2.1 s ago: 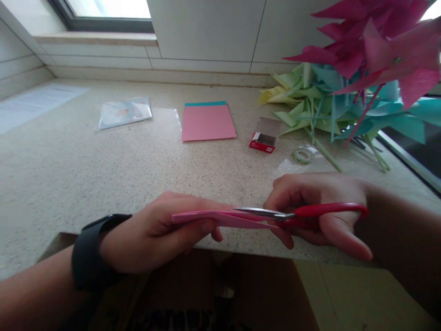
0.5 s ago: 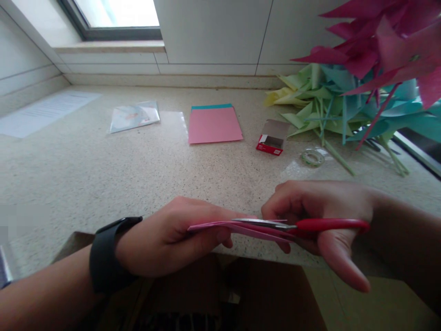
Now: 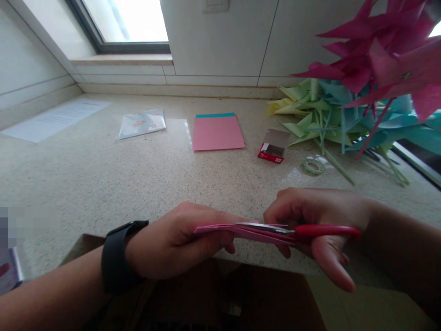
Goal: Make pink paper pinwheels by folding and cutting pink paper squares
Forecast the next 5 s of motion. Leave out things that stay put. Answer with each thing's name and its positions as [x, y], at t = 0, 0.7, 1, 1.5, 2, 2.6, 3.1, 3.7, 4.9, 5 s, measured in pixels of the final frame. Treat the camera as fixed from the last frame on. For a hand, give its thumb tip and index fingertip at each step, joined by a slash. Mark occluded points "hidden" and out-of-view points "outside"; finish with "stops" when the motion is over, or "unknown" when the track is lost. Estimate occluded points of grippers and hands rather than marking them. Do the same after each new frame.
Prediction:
red-handled scissors: [296, 233] [295, 235] [295, 237] [292, 237] [289, 236] [307, 217] [322, 203] [308, 201] [309, 203] [310, 204]
folded pink paper: [233, 230] [231, 232] [231, 234] [232, 232] [231, 232] [229, 218] [210, 188] [209, 181] [210, 185] [210, 188]
left hand: [228, 239]/[247, 253] [228, 242]/[255, 243] [229, 244]/[261, 241] [231, 243]/[252, 251] [229, 242]/[248, 254] [231, 229]/[254, 229] [209, 186]/[209, 219] [210, 183]/[203, 208] [210, 185]/[201, 209] [208, 187]/[202, 213]
right hand: [333, 279]/[290, 256] [347, 293]/[286, 255] [350, 295]/[285, 257] [343, 293]/[279, 257] [327, 297]/[282, 256] [380, 268]/[280, 234] [414, 208]/[303, 231] [346, 200]/[289, 231] [370, 196]/[295, 232] [368, 200]/[300, 232]

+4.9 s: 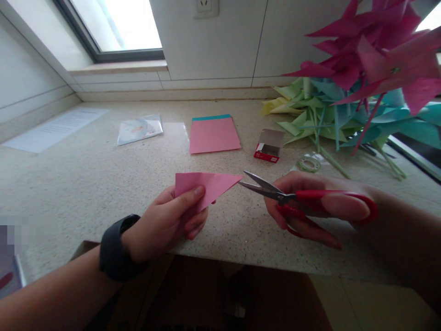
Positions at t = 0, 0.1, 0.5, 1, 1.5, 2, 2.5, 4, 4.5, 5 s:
red-handled scissors: [299, 201] [300, 203] [316, 208] [315, 217] [312, 218] [311, 220] [309, 221] [299, 228] [289, 232] [290, 235]
folded pink paper: [205, 188] [205, 190] [213, 207] [220, 220] [220, 221] [220, 221] [220, 221] [229, 231] [229, 233] [231, 237]
left hand: [205, 187]/[197, 212] [204, 189]/[198, 216] [211, 213]/[219, 239] [218, 229]/[229, 247] [216, 230]/[227, 249] [215, 230]/[227, 248] [215, 229]/[225, 250] [220, 242]/[244, 242] [225, 248]/[247, 248] [224, 250]/[250, 246]
right hand: [353, 192]/[289, 231] [351, 196]/[293, 230] [390, 226]/[307, 236] [397, 249]/[302, 244] [386, 260]/[304, 243] [378, 266]/[298, 241] [341, 259]/[298, 241] [339, 275]/[286, 248] [369, 297]/[275, 242] [334, 285]/[264, 247]

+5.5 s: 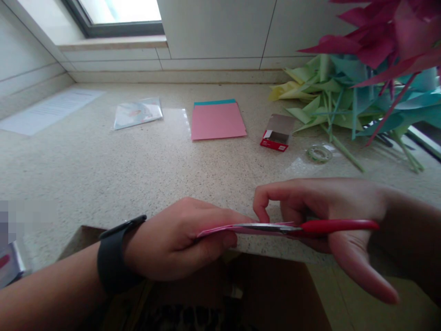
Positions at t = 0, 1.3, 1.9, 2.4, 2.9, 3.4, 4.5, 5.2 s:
red-handled scissors: [303, 229] [313, 210] [268, 169] [280, 174] [289, 199] stops
folded pink paper: [234, 227] [230, 208] [235, 207] [235, 205] [238, 241] [242, 229] [236, 236] [242, 241]
left hand: [231, 242]/[261, 245] [235, 240]/[257, 222] [230, 205]/[241, 184] [227, 197]/[230, 178] [244, 237]/[237, 207] [237, 230]/[231, 223] [231, 241]/[231, 234] [235, 261]/[241, 265]

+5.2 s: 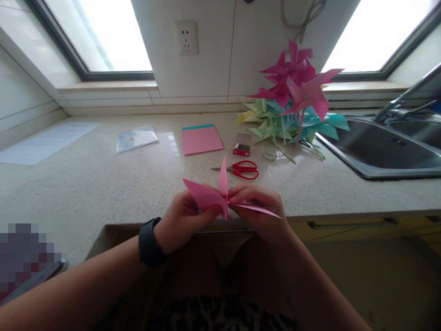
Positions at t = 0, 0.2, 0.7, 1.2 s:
left hand: [221, 209]/[224, 209] [222, 207]/[223, 209] [221, 206]/[223, 210] [216, 198]/[215, 196]
right hand: [231, 209]/[230, 205] [232, 211]/[230, 206] [231, 215]/[230, 208] [234, 201]/[233, 197]

